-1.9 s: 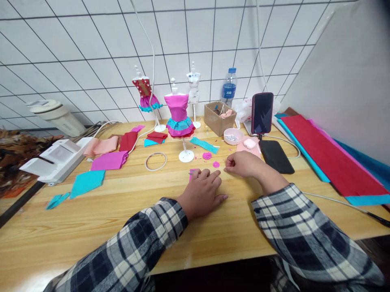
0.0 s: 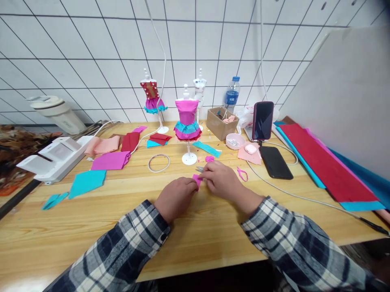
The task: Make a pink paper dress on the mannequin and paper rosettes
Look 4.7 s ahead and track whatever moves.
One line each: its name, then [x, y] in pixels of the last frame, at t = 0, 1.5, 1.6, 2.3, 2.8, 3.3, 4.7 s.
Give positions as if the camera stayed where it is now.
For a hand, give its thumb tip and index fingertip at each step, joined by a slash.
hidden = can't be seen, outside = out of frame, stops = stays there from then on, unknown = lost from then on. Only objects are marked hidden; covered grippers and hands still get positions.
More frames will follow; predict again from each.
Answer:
black thread snips: [202, 170] [205, 171] [205, 171] [201, 170] [206, 174] [212, 169] [217, 167]
small pink crepe paper strip: [196, 180] [196, 175] [198, 176] [194, 193] [188, 182] [188, 178] [205, 179]
left hand: [196, 190]/[199, 193] [189, 174]/[189, 170] [189, 174]/[188, 169] [199, 186]/[198, 189] [191, 177]/[192, 176] [195, 177]/[191, 180] [195, 192]/[189, 214]
right hand: [208, 178]/[199, 179] [197, 182]/[198, 162] [196, 183]/[195, 170] [203, 185]/[200, 177] [210, 177]/[208, 175] [205, 173]/[206, 170] [206, 173]/[206, 171]

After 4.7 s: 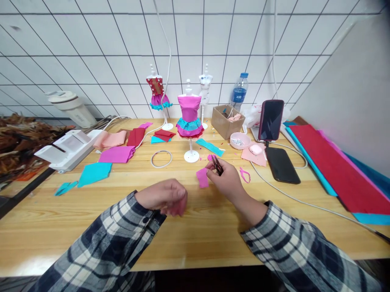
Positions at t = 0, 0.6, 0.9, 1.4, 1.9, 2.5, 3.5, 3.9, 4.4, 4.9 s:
black thread snips: [217, 165] [212, 179] [211, 190] [209, 174] [217, 165] [212, 176] [207, 173] [203, 170] [196, 177] [195, 178]
small pink crepe paper strip: [203, 177] [200, 176] [198, 182] [194, 179] [200, 179] [203, 190] [185, 171] [179, 167] [182, 167] [182, 168]
left hand: [192, 189]/[186, 210] [193, 176]/[204, 215] [197, 177]/[204, 179] [193, 173]/[194, 171] [199, 181]/[203, 180] [205, 221]/[214, 204] [198, 179]/[200, 172] [191, 173]/[190, 172] stops
right hand: [207, 171]/[207, 169] [207, 174]/[204, 175] [204, 182]/[200, 184] [194, 186]/[197, 170] [206, 169]/[208, 171] [201, 178]/[200, 180] [193, 180]/[198, 180] [199, 175]/[200, 182] [198, 180]/[201, 187] [196, 182]/[200, 190]

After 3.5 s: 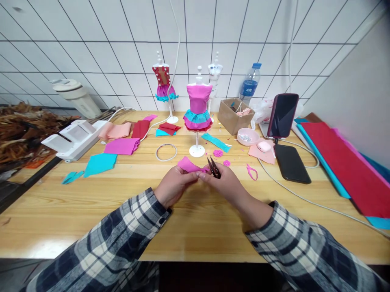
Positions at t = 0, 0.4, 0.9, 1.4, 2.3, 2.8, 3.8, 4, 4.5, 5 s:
black thread snips: [214, 168] [209, 165] [201, 172] [200, 173] [201, 172] [203, 171] [204, 170] [204, 171] [207, 172] [215, 163]
small pink crepe paper strip: [191, 165] [185, 161] [188, 161] [188, 162] [191, 163] [194, 165] [195, 164] [195, 164] [188, 163] [197, 173]
left hand: [205, 173]/[206, 167] [198, 167]/[196, 167] [198, 167]/[198, 167] [198, 168]/[197, 168] [201, 169]/[199, 167] [201, 170]/[201, 168] [202, 170]/[203, 168] [202, 170]/[203, 168] [192, 168]/[188, 154] [199, 177]/[195, 158]
right hand: [199, 175]/[204, 175] [205, 170]/[205, 177] [204, 174]/[206, 182] [202, 177]/[206, 185] [201, 177]/[204, 184] [201, 176]/[202, 181] [202, 175]/[205, 182] [202, 175]/[205, 183] [208, 177]/[208, 172] [214, 163]/[213, 162]

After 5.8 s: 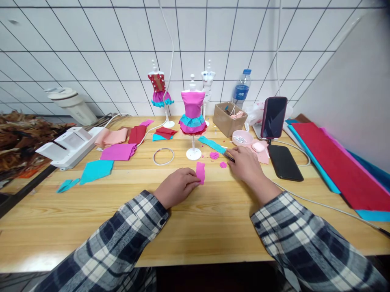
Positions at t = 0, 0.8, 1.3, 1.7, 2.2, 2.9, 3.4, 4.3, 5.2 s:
black thread snips: [229, 157] [236, 162] stops
right hand: [230, 161]/[226, 152] [203, 181]/[203, 183] [205, 181]/[203, 182] [204, 180]/[204, 181] [204, 180]/[204, 183] [204, 180]/[204, 182] [205, 180]/[206, 183] [206, 179]/[204, 179] [206, 179]/[206, 182]

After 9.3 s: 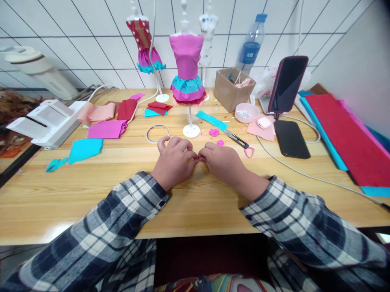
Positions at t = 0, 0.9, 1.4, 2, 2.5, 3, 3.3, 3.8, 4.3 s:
small pink crepe paper strip: [199, 157] [192, 152] [193, 151] [195, 147] [197, 147] [194, 145] [191, 141] [203, 168] [200, 165]
left hand: [198, 159]/[196, 161] [191, 152]/[189, 155] [193, 152]/[190, 155] [194, 150]/[191, 153] [195, 151]/[194, 153] [192, 147]/[192, 149] [189, 144]/[190, 146] [192, 164]/[199, 168] [194, 167]/[199, 169]
right hand: [202, 156]/[203, 160] [232, 145]/[228, 145] [219, 148]/[219, 149] [195, 150]/[196, 155] [197, 150]/[198, 155] [195, 150]/[197, 152] [196, 153]/[195, 148] [200, 163]/[200, 163] [205, 160]/[201, 164]

